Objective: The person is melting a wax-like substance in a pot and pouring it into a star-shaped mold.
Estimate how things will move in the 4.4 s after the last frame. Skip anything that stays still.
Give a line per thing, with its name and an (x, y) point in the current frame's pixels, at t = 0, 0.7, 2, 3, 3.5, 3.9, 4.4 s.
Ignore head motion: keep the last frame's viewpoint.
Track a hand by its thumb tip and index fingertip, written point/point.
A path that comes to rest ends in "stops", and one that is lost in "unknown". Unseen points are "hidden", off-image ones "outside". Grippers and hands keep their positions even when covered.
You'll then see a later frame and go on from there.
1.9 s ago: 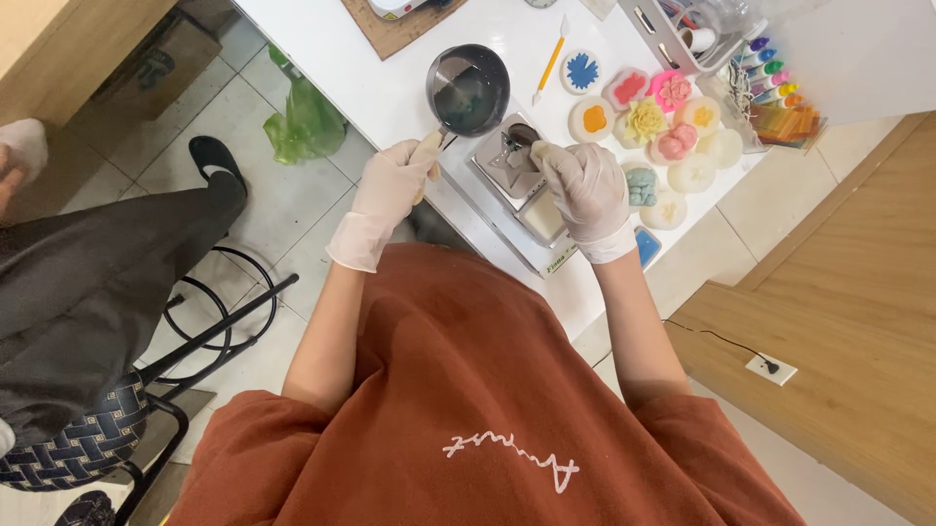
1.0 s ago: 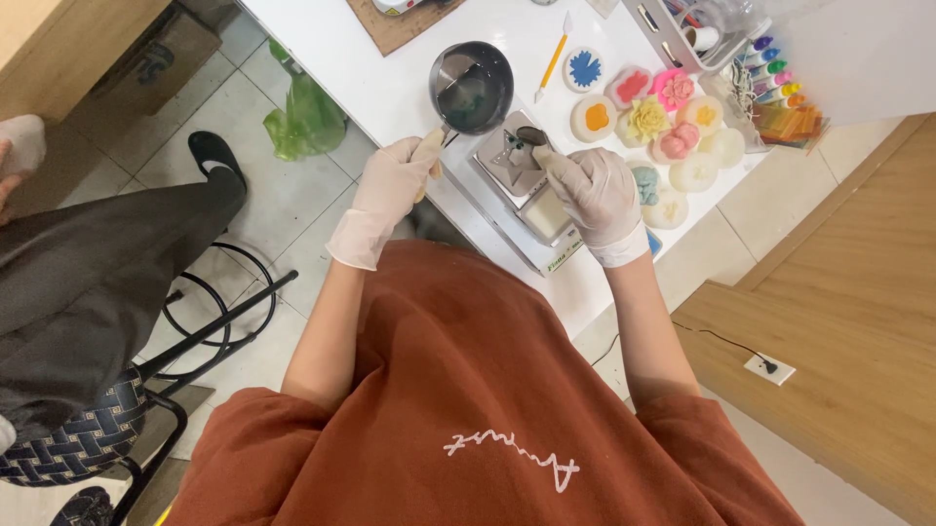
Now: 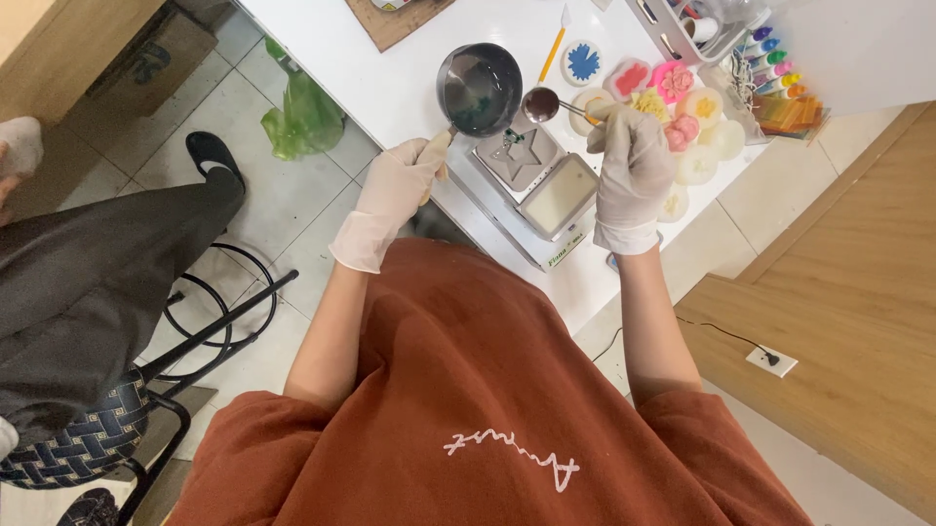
small metal pot with wooden handle: (478, 89) (506, 107) (511, 109) (512, 106) (507, 104) (492, 97) (479, 86)
metal measuring spoon with wire handle: (544, 105) (524, 110) (528, 100) (514, 115) (511, 112) (527, 122) (527, 137)
left hand: (445, 139)/(441, 180) (470, 155)/(457, 193) (474, 154)/(463, 191) (475, 153)/(467, 190) (467, 155)/(463, 184) (455, 144)/(449, 179) (442, 133)/(437, 175)
right hand: (611, 121)/(600, 123) (561, 113)/(548, 106) (559, 114)/(552, 104) (586, 86)/(564, 95) (598, 82)/(574, 92) (616, 93)/(592, 102) (609, 116)/(589, 122)

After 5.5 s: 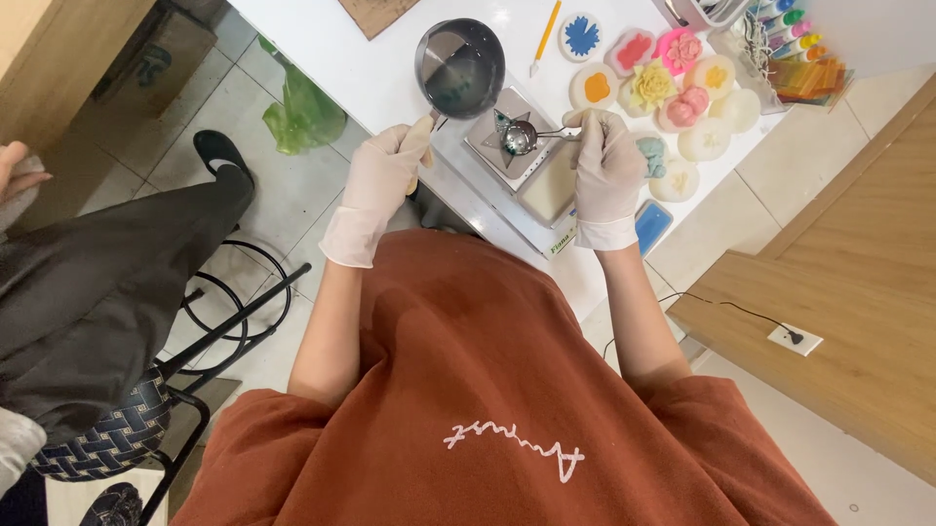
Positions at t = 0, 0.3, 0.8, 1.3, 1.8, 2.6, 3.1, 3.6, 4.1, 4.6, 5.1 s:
small metal pot with wooden handle: (459, 69) (459, 68) (459, 64) (461, 65) (473, 79) (504, 109) (501, 111) (494, 103) (467, 83) (458, 80) (457, 78)
metal measuring spoon with wire handle: (522, 137) (521, 135) (506, 132) (501, 133) (517, 99) (511, 113) (488, 124) (497, 115) (513, 117) (518, 125) (520, 131)
left hand: (428, 122)/(424, 166) (427, 122)/(424, 164) (428, 123)/(428, 161) (428, 122)/(429, 162) (436, 138)/(438, 169) (456, 151)/(443, 189) (456, 152)/(446, 187) (446, 150)/(442, 180) (427, 133)/(421, 168) (421, 128)/(415, 168) (420, 127)/(414, 169)
right hand: (590, 119)/(572, 123) (570, 131)/(564, 133) (533, 157)/(529, 147) (531, 165)/(523, 152) (594, 113)/(582, 112) (567, 111)/(548, 113) (572, 93)/(546, 104) (585, 87)/(560, 96) (607, 94)/(585, 101) (599, 104)/(581, 113) (589, 114)/(574, 118)

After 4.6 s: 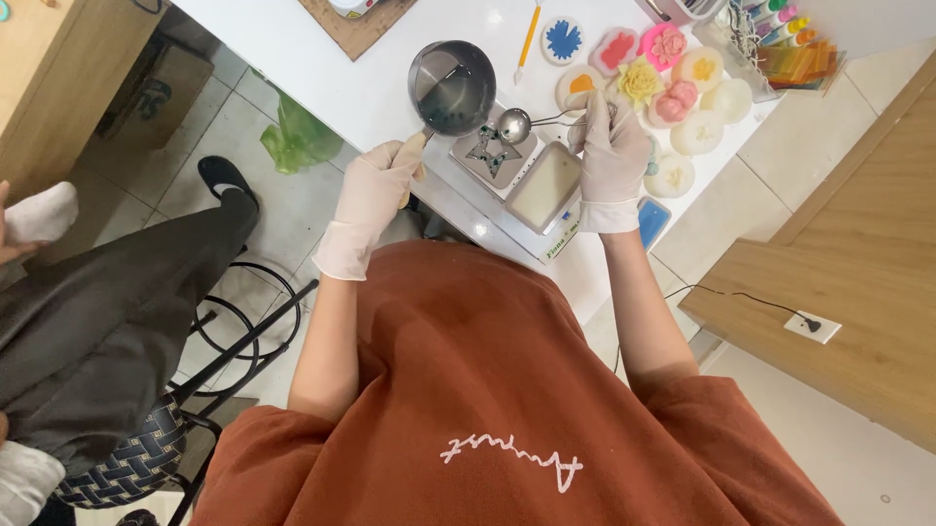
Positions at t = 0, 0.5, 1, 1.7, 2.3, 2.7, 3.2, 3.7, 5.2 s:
small metal pot with wooden handle: (452, 89) (450, 87) (453, 86) (477, 110) (474, 110) (465, 109) (437, 98) (430, 97) (434, 88)
metal measuring spoon with wire handle: (516, 126) (519, 133) (517, 134) (483, 101) (465, 124) (466, 115) (493, 117) (515, 124) (512, 114)
left hand: (420, 141)/(418, 180) (419, 140)/(417, 182) (421, 139)/(419, 181) (438, 157)/(431, 196) (435, 155)/(429, 192) (427, 153)/(422, 190) (402, 149)/(400, 185) stops
right hand: (597, 97)/(578, 107) (587, 109)/(573, 114) (550, 148)/(544, 141) (524, 112)/(514, 101) (541, 91)/(520, 103) (550, 87)/(528, 97) (589, 91)/(570, 96) (600, 101)/(583, 112) (543, 138)/(538, 128)

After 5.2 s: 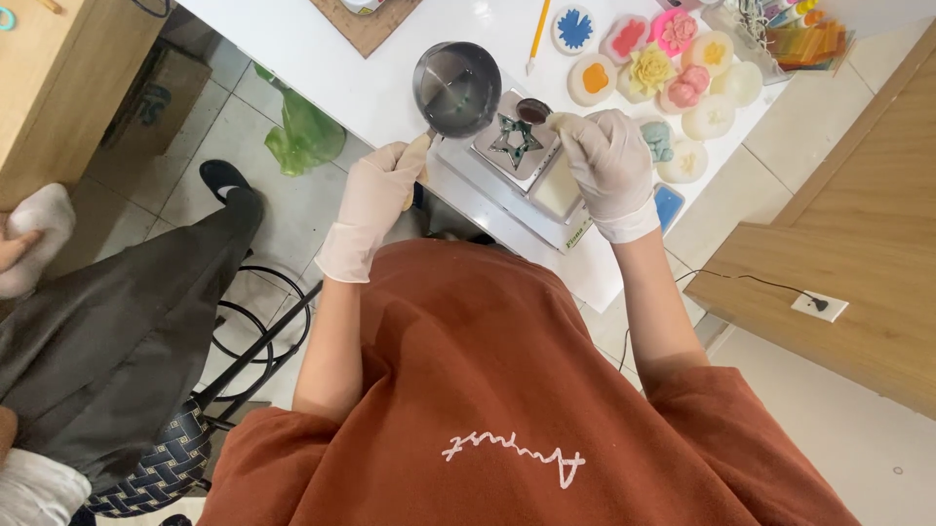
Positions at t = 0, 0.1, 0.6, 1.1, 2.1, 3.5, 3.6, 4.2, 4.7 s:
small metal pot with wooden handle: (456, 89) (459, 89) (465, 92) (493, 108) (505, 102) (462, 87) (463, 88) (468, 87) (486, 95)
metal measuring spoon with wire handle: (534, 111) (537, 113) (532, 114) (503, 86) (501, 115) (521, 143) (523, 145) (533, 134) (518, 92)
left hand: (424, 145)/(423, 181) (425, 144)/(424, 181) (432, 147)/(430, 183) (456, 156)/(449, 190) (478, 163)/(467, 175) (432, 144)/(431, 184) (433, 144)/(432, 184) (438, 140)/(437, 180) (452, 149)/(450, 182)
right hand: (565, 134)/(560, 124) (560, 140)/(554, 126) (591, 115)/(578, 115) (538, 113)/(533, 96) (587, 86)/(563, 97) (592, 112)/(573, 126) (585, 112)/(567, 125) (607, 103)/(592, 116) (604, 80)/(589, 80)

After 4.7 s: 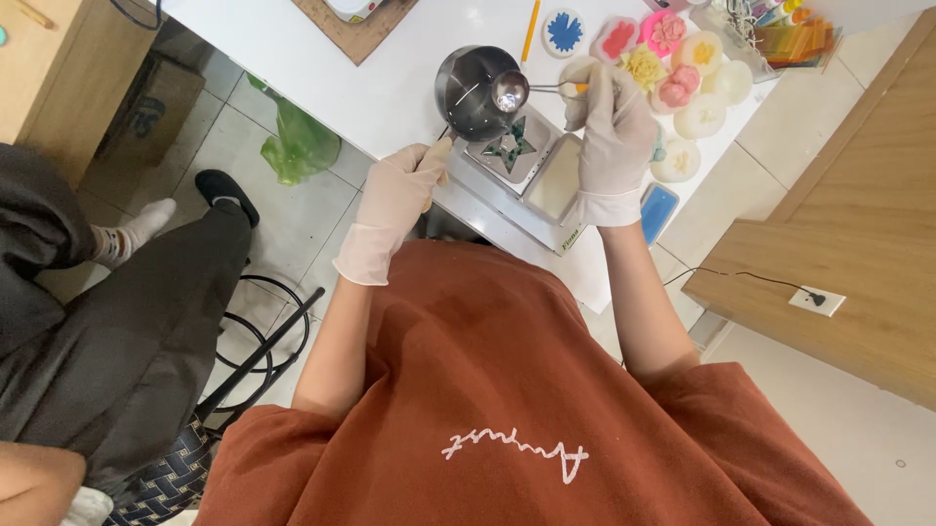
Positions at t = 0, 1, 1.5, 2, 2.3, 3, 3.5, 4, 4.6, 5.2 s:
small metal pot with wooden handle: (480, 94) (513, 121) (506, 115) (505, 119) (495, 113) (492, 107) (506, 103) (506, 103) (501, 113) (496, 117)
metal measuring spoon with wire handle: (512, 91) (514, 126) (494, 129) (487, 134) (496, 125) (507, 85) (514, 110) (513, 87) (509, 102) (494, 126)
left hand: (446, 148)/(445, 181) (464, 162)/(453, 208) (469, 163)/(457, 208) (464, 172)/(457, 207) (458, 163)/(452, 202) (458, 155)/(452, 196) (475, 158)/(462, 192) (471, 156)/(456, 192) (454, 156)/(442, 196) (452, 165)/(446, 193)
right hand: (597, 78)/(582, 78) (586, 116)/(569, 122) (576, 110)/(554, 116) (576, 92)/(551, 109) (591, 83)/(565, 97) (543, 103)/(533, 89) (566, 85)/(557, 93) (590, 81)/(573, 86) (562, 111)/(552, 103) (574, 77)/(551, 97)

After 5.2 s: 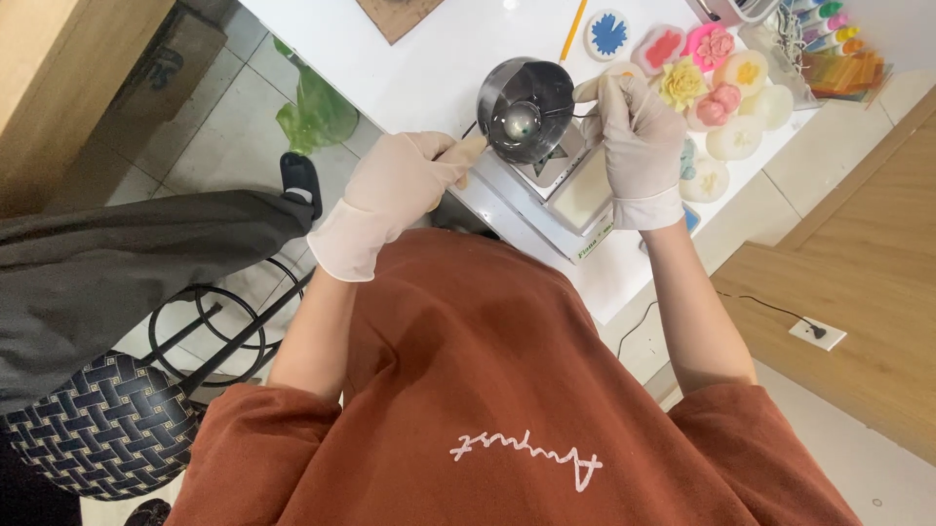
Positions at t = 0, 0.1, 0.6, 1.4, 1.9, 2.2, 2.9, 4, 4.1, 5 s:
small metal pot with wooden handle: (525, 110) (526, 111) (530, 115) (496, 84) (494, 86) (493, 88) (491, 88) (493, 87) (492, 89) outside
metal measuring spoon with wire handle: (521, 120) (520, 127) (514, 129) (559, 119) (553, 142) (556, 138) (544, 131) (557, 105) (541, 92) outside
left hand: (475, 152)/(464, 180) (480, 149)/(465, 184) (481, 154)/(470, 185) (453, 128)/(444, 169) (452, 129)/(443, 171) (454, 129)/(444, 172) (450, 129)/(443, 171) (453, 128)/(444, 171) (454, 129)/(445, 172) outside/(393, 54)
right hand: (608, 80)/(582, 98) (603, 83)/(578, 100) (608, 83)/(582, 102) (658, 93)/(636, 101) (639, 128)/(619, 132) (633, 131)/(613, 134) (599, 141)/(591, 143) (635, 123)/(618, 121) (632, 106)/(610, 106) (533, 2)/outside

